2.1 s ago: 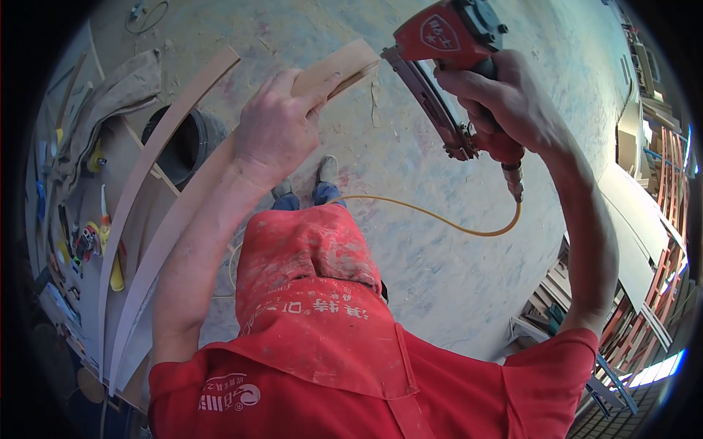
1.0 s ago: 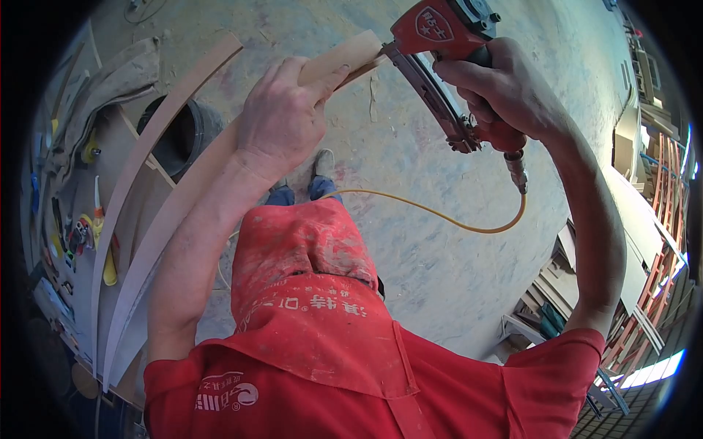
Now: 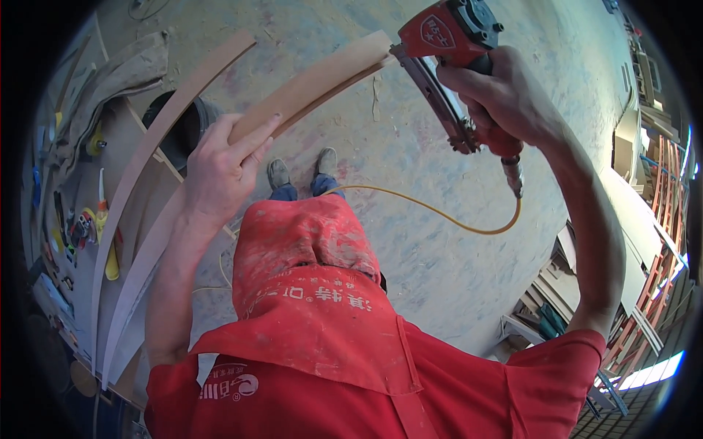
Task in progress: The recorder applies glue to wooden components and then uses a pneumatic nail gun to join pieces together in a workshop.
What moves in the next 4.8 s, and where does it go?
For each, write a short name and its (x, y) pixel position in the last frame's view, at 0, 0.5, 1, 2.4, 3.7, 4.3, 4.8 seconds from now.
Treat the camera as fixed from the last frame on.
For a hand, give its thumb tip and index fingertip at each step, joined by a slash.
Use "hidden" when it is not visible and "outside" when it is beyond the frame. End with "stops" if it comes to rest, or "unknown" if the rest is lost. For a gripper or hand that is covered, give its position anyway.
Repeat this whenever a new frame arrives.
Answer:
red pneumatic nail gun: (458, 60) (428, 73) (407, 169) (459, 72) (410, 76) (373, 91) (389, 94)
curved layered wooden piece: (196, 184) (190, 187) (184, 197) (198, 181) (195, 186) (189, 191) (176, 210)
left hand: (266, 142)/(276, 117) (267, 136)/(268, 88) (215, 185)/(237, 139) (216, 187)/(237, 149) (216, 187)/(239, 151) (213, 182)/(239, 148) (201, 201)/(216, 140)
right hand: (447, 75)/(459, 94) (418, 97)/(422, 96) (406, 208)/(409, 190) (460, 88)/(442, 80) (401, 101)/(415, 113) (362, 124)/(371, 121) (380, 117)/(378, 113)

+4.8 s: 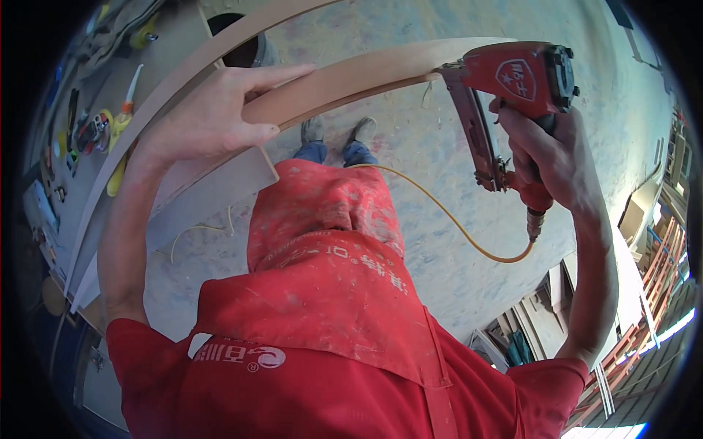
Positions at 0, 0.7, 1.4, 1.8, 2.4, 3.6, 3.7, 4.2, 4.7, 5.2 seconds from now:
red pneumatic nail gun: (516, 99) (512, 99) (523, 97) (510, 97) (490, 99) (420, 110) (415, 112) (412, 113) (415, 96) (411, 127)
curved layered wooden piece: (236, 126) (231, 127) (239, 120) (241, 120) (235, 126) (209, 154) (206, 155) (209, 156) (208, 161) (210, 148)
left hand: (272, 125)/(313, 65) (259, 132)/(305, 75) (257, 131)/(299, 72) (262, 131)/(304, 71) (270, 126)/(312, 70) (275, 123)/(321, 68) (272, 122)/(321, 68) (278, 123)/(332, 69) (282, 122)/(326, 66) (298, 113)/(348, 61)
right hand: (507, 114)/(495, 109) (507, 110)/(494, 104) (516, 106)/(501, 102) (499, 112)/(492, 110) (481, 117)/(472, 115) (402, 142)/(404, 130) (396, 142)/(398, 127) (395, 144)/(403, 132) (407, 125)/(422, 131) (388, 149)/(409, 168)

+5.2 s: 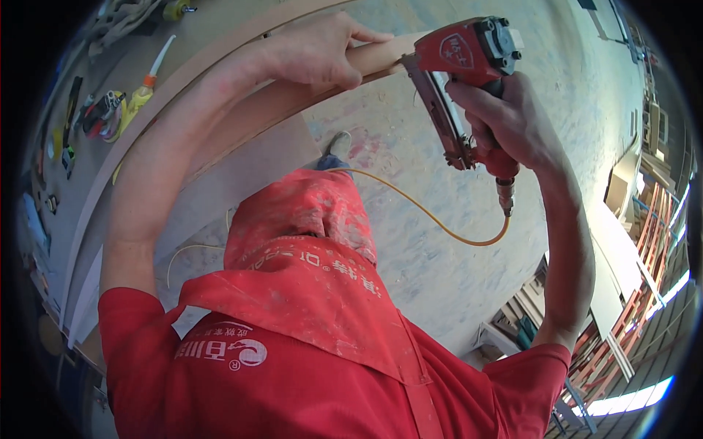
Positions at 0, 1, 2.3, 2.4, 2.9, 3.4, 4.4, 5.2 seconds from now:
red pneumatic nail gun: (464, 75) (441, 95) (407, 102) (407, 102) (405, 103) (360, 114) (344, 112) (279, 148)
curved layered wooden piece: (253, 115) (231, 132) (224, 148) (223, 149) (221, 150) (211, 150) (204, 152) (189, 170)
left hand: (349, 80)/(387, 43) (272, 117)/(302, 70) (275, 119)/(305, 71) (277, 119)/(307, 71) (278, 120)/(307, 70) (288, 116)/(318, 71) (208, 162)/(227, 123) (218, 159)/(235, 124)
right hand: (451, 88)/(461, 109) (429, 111)/(438, 133) (392, 119)/(401, 133) (390, 118)/(402, 135) (391, 117)/(407, 142) (344, 138)/(358, 147) (330, 138)/(346, 142) (266, 177)/(287, 171)

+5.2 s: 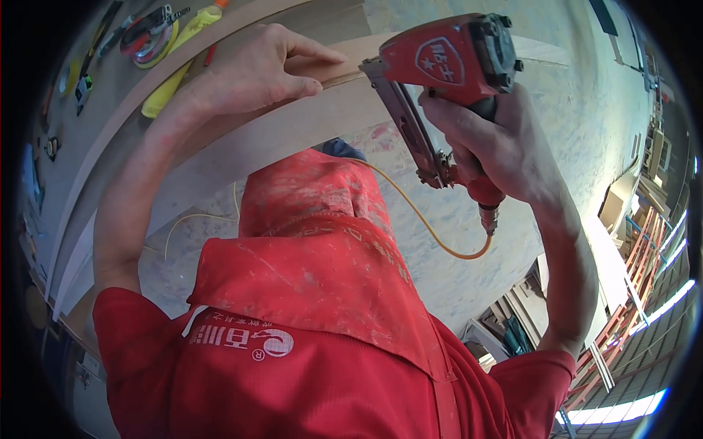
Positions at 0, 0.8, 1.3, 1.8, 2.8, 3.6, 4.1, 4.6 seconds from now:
red pneumatic nail gun: (445, 82) (423, 81) (415, 79) (422, 87) (345, 106) (312, 113) (289, 121) (278, 128)
curved layered wooden piece: (269, 93) (262, 100) (257, 97) (215, 112) (214, 119) (205, 121) (205, 124) (199, 128)
left hand: (314, 86)/(336, 59) (314, 87)/(342, 59) (303, 90)/(325, 57) (194, 145)/(212, 107) (193, 145)/(213, 111) (194, 144)/(214, 109) stops
right hand: (435, 101)/(432, 107) (413, 102)/(418, 113) (406, 98)/(427, 122) (410, 102)/(429, 130) (327, 126)/(356, 163) (293, 143)/(312, 146) (272, 152)/(291, 144) (264, 155)/(287, 144)

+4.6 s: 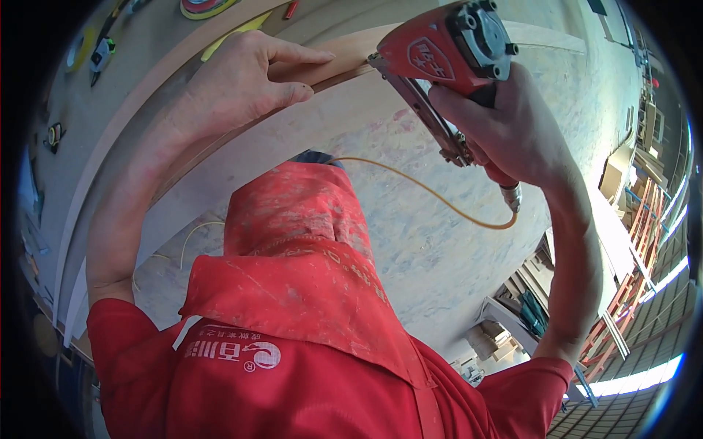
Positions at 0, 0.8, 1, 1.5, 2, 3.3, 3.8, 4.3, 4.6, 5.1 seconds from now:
red pneumatic nail gun: (445, 71) (411, 83) (398, 91) (402, 82) (331, 103) hidden (269, 149) (265, 160) (266, 148) (236, 174)
curved layered wooden piece: (302, 71) (247, 95) (245, 99) (256, 87) (238, 98) (198, 127) (192, 131) (192, 132) (199, 135) (165, 153)
left hand: (304, 90)/(324, 54) (206, 145)/(225, 106) (206, 148)/(224, 108) (213, 136)/(233, 98) (214, 139)/(233, 100) (162, 184)/(173, 150) (161, 185)/(173, 151) (162, 187)/(174, 153) (144, 197)/(151, 166) (129, 215)/(138, 184)
right hand: (439, 92)/(440, 89) (395, 104)/(413, 133) (379, 115)/(401, 148) (385, 99)/(407, 117) (315, 131)/(337, 146) unknown

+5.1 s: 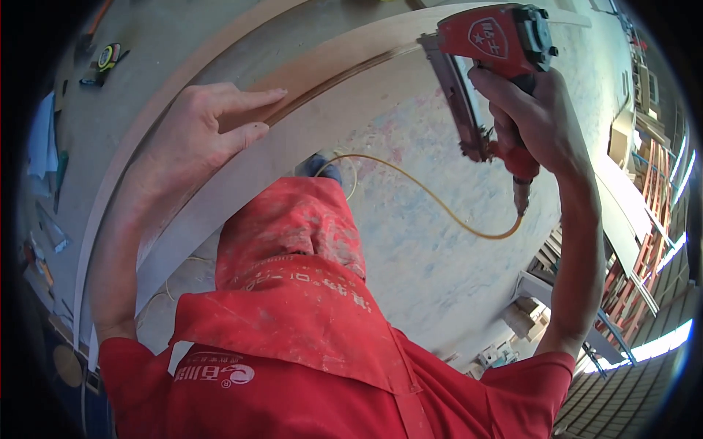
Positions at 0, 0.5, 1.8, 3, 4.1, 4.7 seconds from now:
red pneumatic nail gun: (491, 64) (463, 75) (458, 64) (420, 82) (306, 260) (307, 266)
curved layered wooden piece: (341, 57) (326, 64) (320, 61) (305, 68) (277, 95) (329, 79)
left hand: (257, 130)/(277, 95) (259, 128)/(279, 94) (259, 122)/(279, 90) (264, 123)/(285, 86) (170, 210)/(192, 170) (359, 63)/(399, 33)
right hand: (478, 77)/(496, 110) (445, 90)/(472, 124) (440, 83)/(461, 111) (405, 110)/(423, 131) (332, 288)/(318, 254) (313, 288)/(323, 272)

